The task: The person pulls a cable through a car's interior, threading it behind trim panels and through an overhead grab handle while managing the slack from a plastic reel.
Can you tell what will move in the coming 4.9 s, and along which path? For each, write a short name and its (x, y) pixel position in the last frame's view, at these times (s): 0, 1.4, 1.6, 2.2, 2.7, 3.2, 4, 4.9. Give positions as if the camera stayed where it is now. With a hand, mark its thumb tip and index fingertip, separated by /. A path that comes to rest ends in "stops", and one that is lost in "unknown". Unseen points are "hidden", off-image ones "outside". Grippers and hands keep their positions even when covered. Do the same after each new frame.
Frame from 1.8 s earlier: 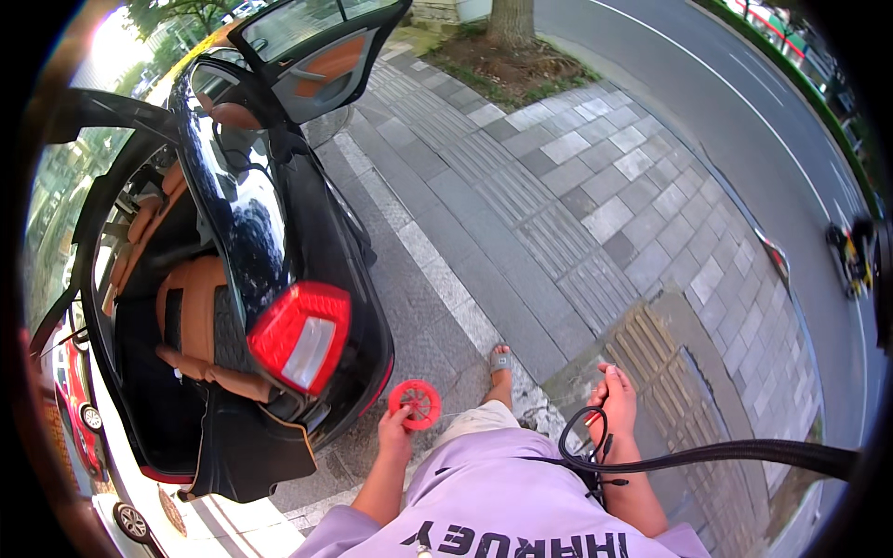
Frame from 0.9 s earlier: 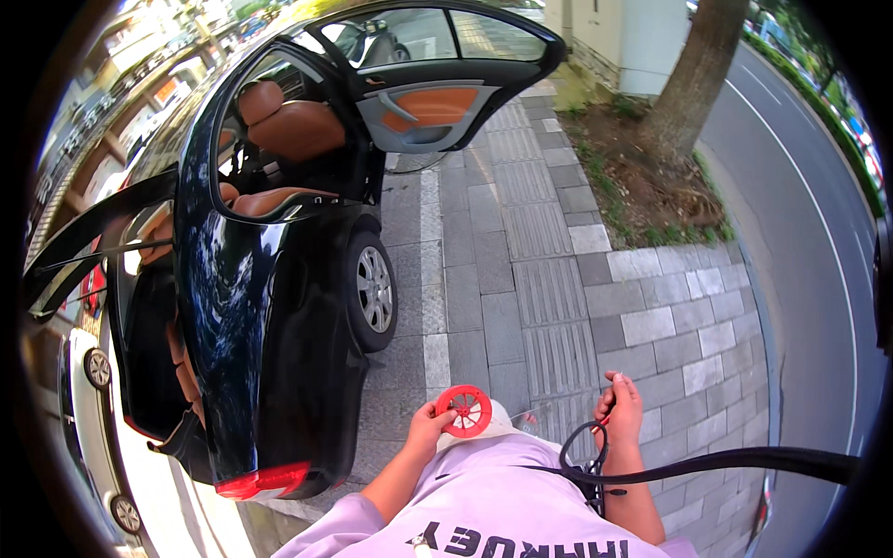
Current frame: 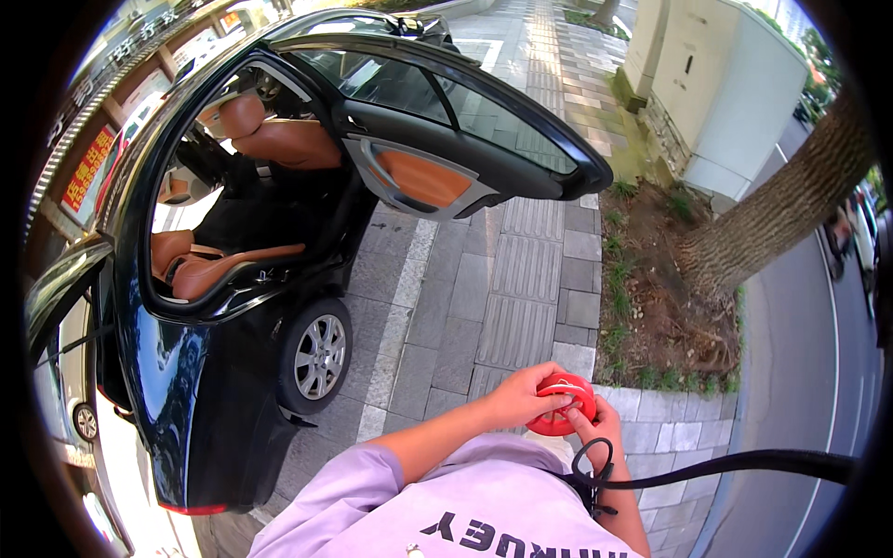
red plastic reel: (562, 405) (631, 260) (606, 246) (509, 157) (495, 103) (503, 71) (490, 50) (523, 50)
thin white cable: hidden (687, 250) (665, 232) hidden hidden hidden hidden hidden
black rear car door: (444, 137) (358, 197) (332, 208) (299, 215) (299, 197) stops
black front car door: hidden (362, 72) (362, 72) (362, 72) (362, 72) (362, 72) (354, 85) (427, 46)
small red-handled tool: hidden (649, 308) (631, 288) (566, 178) (520, 118) (519, 83) (507, 55) hidden
left hand: (567, 400)/(568, 385) (446, 250)/(419, 198) (374, 284)/(321, 246) (269, 264)/(241, 269) (400, 141)/(393, 135) (392, 113)/(376, 111) (383, 115)/(369, 119) outside/(388, 2)
right hand: (569, 409)/(572, 396) (644, 262)/(639, 277) (618, 244)/(615, 259) (519, 155)/(522, 165) (504, 101)/(502, 107) (509, 70)/(510, 76) (495, 48)/(497, 52) (530, 49)/(532, 53)

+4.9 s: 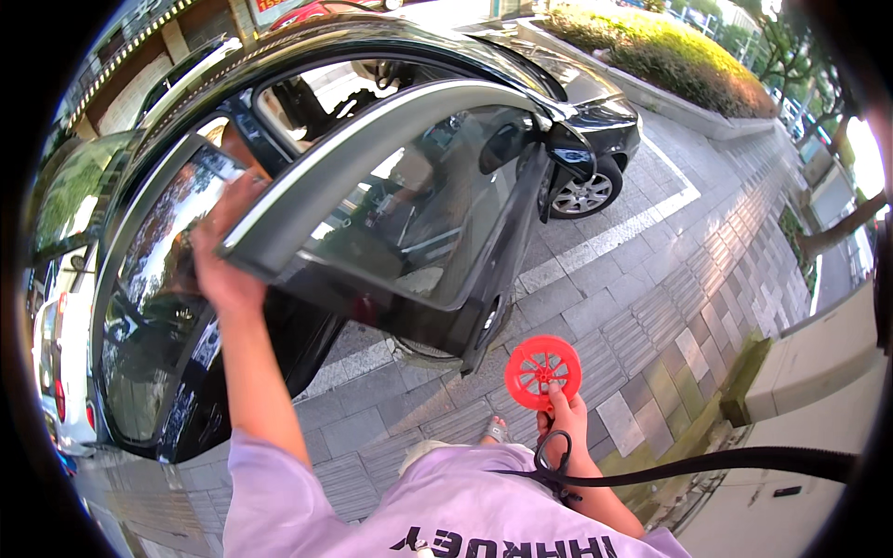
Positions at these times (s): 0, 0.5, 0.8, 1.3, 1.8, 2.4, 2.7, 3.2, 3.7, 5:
red plastic reel: (543, 372) (442, 473) (419, 441) (389, 480) (299, 516) (192, 474) (125, 438) (118, 429) (235, 476) (194, 512)
thin white cable: hidden hidden hidden hidden hidden (214, 506) (180, 491) (138, 467) hidden hidden
black front car door: (412, 223) (517, 258) (573, 256) (551, 262) stops
cross lug wrench: hidden hidden hidden hidden hidden outside hidden (117, 501) (118, 453) (172, 261)
small red-handled tool: hidden hidden hidden (447, 509) (349, 542) (217, 489) (140, 448) (129, 448) (243, 514) hidden
left hand: (195, 224)/(231, 179) (417, 360)/(428, 270) (572, 466)/(617, 428) outside outside outside (157, 525)/(165, 525) (141, 491)/(146, 492) (151, 461)/(151, 457) (201, 264)/(205, 264)
right hand: (555, 381)/(549, 391) (454, 475)/(458, 484) (443, 466)/(451, 474) (400, 479)/(412, 487) (304, 516)/(317, 521) (189, 472)/(200, 473) (121, 434)/(129, 435) (115, 428)/(121, 430) (237, 484)/(241, 494) (193, 519)/(188, 516)

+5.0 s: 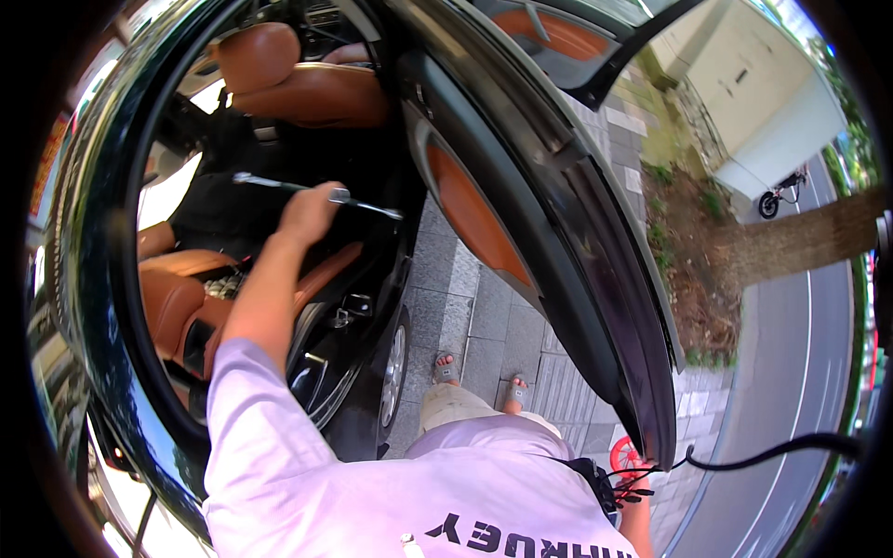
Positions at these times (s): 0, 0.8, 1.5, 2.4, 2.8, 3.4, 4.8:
red plastic reel: (627, 458) (645, 435) (704, 389) (692, 233) (651, 170) (508, 77) (448, 34)
thin white cable: hidden hidden hidden (682, 197) (644, 151) (581, 92) hidden
cross lug wrench: (318, 195) (283, 277) hidden hidden hidden hidden hidden
small red-handled tool: hidden (633, 472) (700, 426) hidden hidden hidden hidden
left hand: (335, 198)/(338, 196) (433, 367)/(436, 355) (502, 425)/(493, 421) (687, 244)/(675, 221) (653, 170)/(641, 167) (511, 78)/(499, 80) (443, 34)/(438, 39)
right hand: (638, 459)/(631, 471) (651, 442)/(644, 455) (709, 397)/(703, 401) (702, 235)/(696, 226) (672, 149)/(668, 154) (605, 75)/(606, 80) (432, 7)/(421, 8)

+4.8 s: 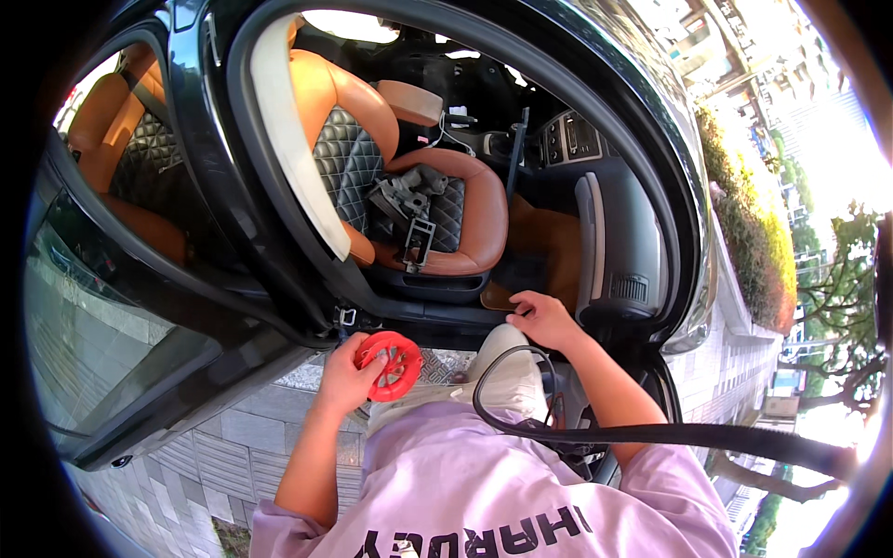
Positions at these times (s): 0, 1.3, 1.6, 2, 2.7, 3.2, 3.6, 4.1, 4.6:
red plastic reel: (388, 365) (429, 284) (419, 276) (426, 272) (397, 295) (413, 317) (389, 301) (390, 268) (392, 164)
thin white cable: hidden (448, 313) (436, 308) (432, 309) (421, 344) hidden hidden hidden (456, 214)
grey pedal assembly: (407, 195) (398, 200) (399, 195) (465, 177) (548, 237) (532, 236) stops
black plastic housing: (417, 244) (417, 244) (417, 244) (417, 244) (417, 244) (417, 244) (440, 227) (520, 231) (520, 231)
small red-handled tool: hidden hidden hidden (494, 209) hidden hidden hidden (545, 285) hidden
left hand: (384, 357)/(379, 348) (416, 280)/(396, 272) (407, 268)/(395, 264) (417, 261)/(413, 261) (386, 281)/(389, 283) (399, 304)/(401, 306) (378, 290)/(376, 296) (376, 265)/(387, 269) (390, 173)/(399, 178)
right hand: (509, 321)/(513, 301) (414, 208)/(415, 202) (418, 202)/(415, 197) (478, 188)/(479, 182) (549, 258)/(551, 263) (486, 233)/(496, 227) (450, 240)/(457, 219) (542, 254)/(541, 259) (502, 229)/(495, 223)

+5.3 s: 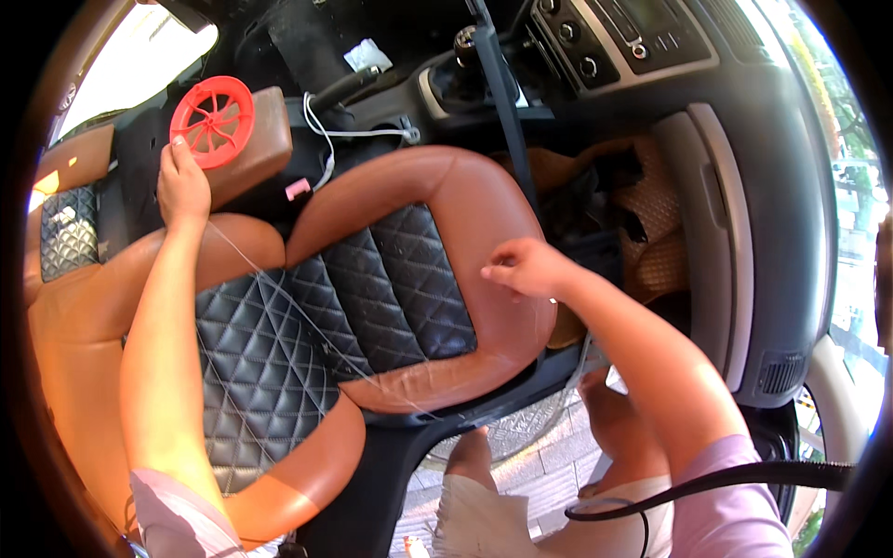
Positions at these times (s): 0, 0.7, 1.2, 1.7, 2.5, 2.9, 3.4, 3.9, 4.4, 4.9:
red plastic reel: (212, 121) (212, 119) (217, 132) (214, 130) (194, 97) (232, 65) (242, 157) (220, 164) stops
thin white cable: (314, 328) (274, 246) (293, 239) (299, 201) (321, 120) (394, 90) (407, 245) (310, 210) (349, 213) (373, 270)
black car floor carpet: (300, 49) (300, 49) (300, 49) (300, 49) (300, 49) (300, 49) (300, 49) (300, 49) (306, 59) (329, 67)
left hand: (176, 139)/(179, 144) (186, 148)/(186, 152) (193, 155)/(186, 150) (193, 159)/(190, 155) (201, 126)/(207, 135) (248, 65)/(257, 86) (242, 144)/(234, 155) (201, 101)/(194, 100) (253, 26)/(248, 15) (278, 27)/(266, 23)
right hand: (487, 270)/(496, 276) (467, 266)/(491, 286) (481, 279)/(505, 293) (501, 185)/(491, 189) (367, 67)/(385, 74) (750, 64)/(750, 109) (631, 333)/(626, 341) (605, 272)/(600, 281) (578, 274)/(567, 286) (614, 315)/(608, 329)

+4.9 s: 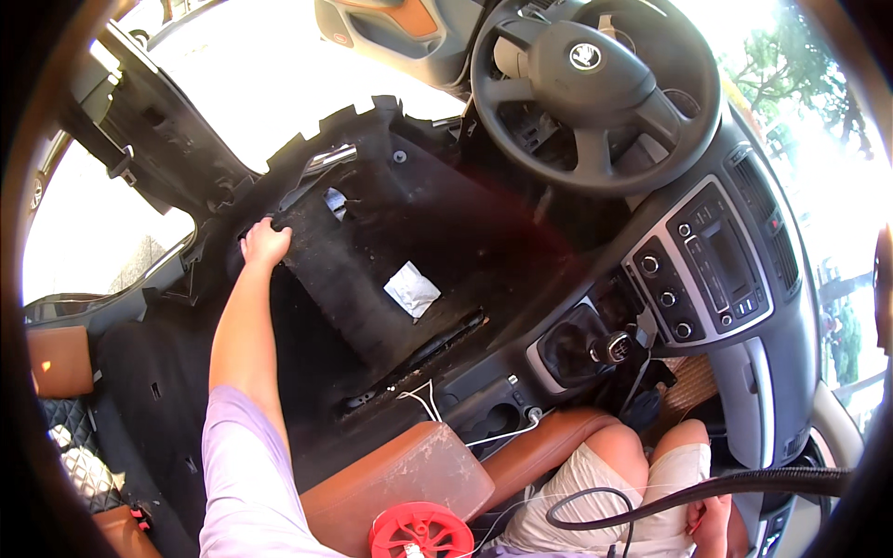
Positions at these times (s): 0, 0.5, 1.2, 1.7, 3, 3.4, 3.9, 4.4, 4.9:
thin white cable: (509, 513) (512, 523) (518, 544) (474, 327) (464, 497) hidden hidden hidden hidden
black car floor carpet: (356, 286) (340, 283) (324, 378) (288, 391) (420, 350) (419, 367) (461, 327) (493, 329) (543, 337)
left hand: (285, 232)/(263, 219) (268, 277)/(243, 293) (450, 470)/(424, 467) (458, 482)/(445, 469) (446, 398)/(410, 339) (475, 164)/(451, 158) (470, 283)/(476, 278) (585, 302)/(607, 301) (619, 226)/(633, 222)
right hand: (706, 484)/(703, 492) (713, 474)/(701, 482) (706, 457)/(694, 457) (341, 188)/(389, 162) (565, 468)/(567, 468) (528, 484)/(528, 484) (520, 479)/(526, 479) (492, 482)/(492, 492) (659, 503)/(647, 526)

